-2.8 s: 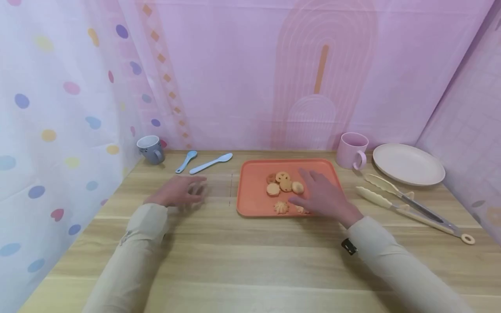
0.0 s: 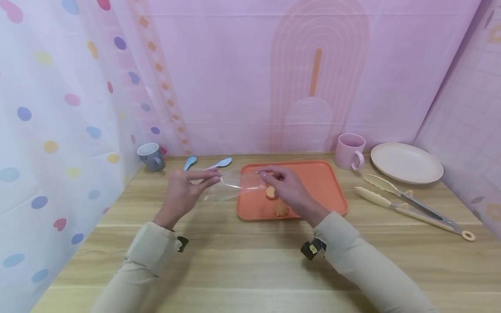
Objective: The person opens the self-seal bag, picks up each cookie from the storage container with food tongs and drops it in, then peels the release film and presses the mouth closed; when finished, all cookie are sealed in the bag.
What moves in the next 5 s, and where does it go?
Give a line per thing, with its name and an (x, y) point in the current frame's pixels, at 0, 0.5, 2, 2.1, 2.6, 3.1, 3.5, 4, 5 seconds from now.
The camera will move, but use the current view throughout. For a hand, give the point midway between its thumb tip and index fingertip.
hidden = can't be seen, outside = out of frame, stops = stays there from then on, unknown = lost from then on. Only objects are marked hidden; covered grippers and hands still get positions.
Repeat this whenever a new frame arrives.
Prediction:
clear self-seal bag: (227, 185) (225, 184) (222, 187) (220, 190) (204, 197) stops
cream and steel food tongs: (410, 205) (410, 205) (410, 205) (410, 205) (410, 205) (410, 205) (399, 198) (366, 184) (337, 181)
left hand: (210, 177) (217, 178) (207, 181) (200, 181) (181, 186) (180, 185) (179, 186) (182, 184) (185, 182)
right hand: (246, 173) (243, 182) (242, 180) (247, 180) (330, 178) (391, 195) (383, 202) (348, 191) (318, 189)

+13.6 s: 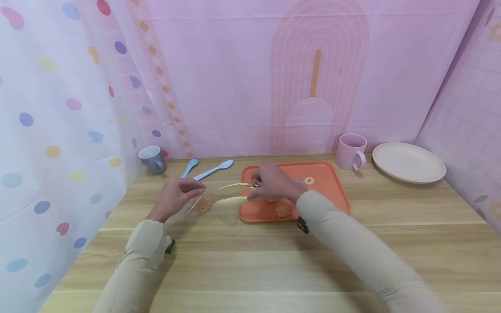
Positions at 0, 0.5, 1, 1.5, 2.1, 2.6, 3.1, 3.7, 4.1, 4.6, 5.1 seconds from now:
cream and steel food tongs: (257, 189) (318, 172) (328, 175) (319, 175) (292, 179) (263, 188) (249, 189) (239, 192) (237, 192) (238, 192) (249, 190)
chocolate chip cookie: (283, 180) (283, 180) (283, 180) (281, 180) (251, 188) (225, 198) (211, 201) (205, 205) stops
right hand: (241, 195) (297, 178) (310, 181) (301, 181) (274, 184) (246, 194) (233, 196) (223, 198) (222, 199) (223, 198) (234, 198)

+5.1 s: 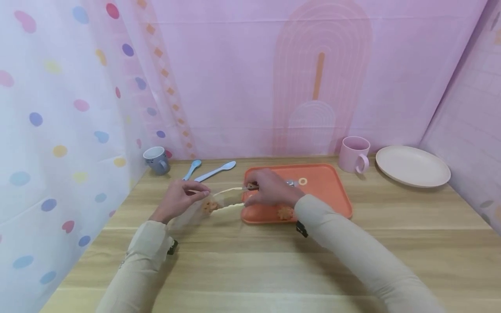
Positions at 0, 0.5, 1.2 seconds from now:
cream and steel food tongs: (250, 191) (288, 183) (316, 186)
left hand: (199, 192) (192, 190) (179, 184)
right hand: (236, 199) (269, 190) (297, 190)

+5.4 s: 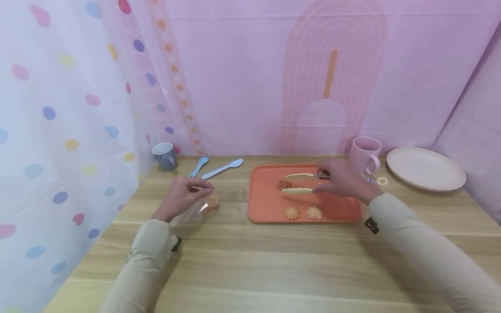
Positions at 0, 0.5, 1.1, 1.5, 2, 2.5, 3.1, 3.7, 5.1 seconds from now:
cream and steel food tongs: (324, 180) (322, 180) (309, 182) (294, 188) (278, 193) (263, 196) (258, 197) (303, 190) (292, 190)
reddish brown cookie: (284, 184) (284, 183) (270, 186) (252, 194) (239, 201) (229, 204) (223, 206) stops
flower-shaped butter cookie: (292, 213) (292, 213) (292, 213) (292, 213) (292, 213) (292, 213) (292, 213) (292, 213) (252, 199)
right hand: (305, 186) (306, 185) (291, 190) (274, 195) (259, 200) (249, 202) (245, 203) (285, 196) (272, 196)

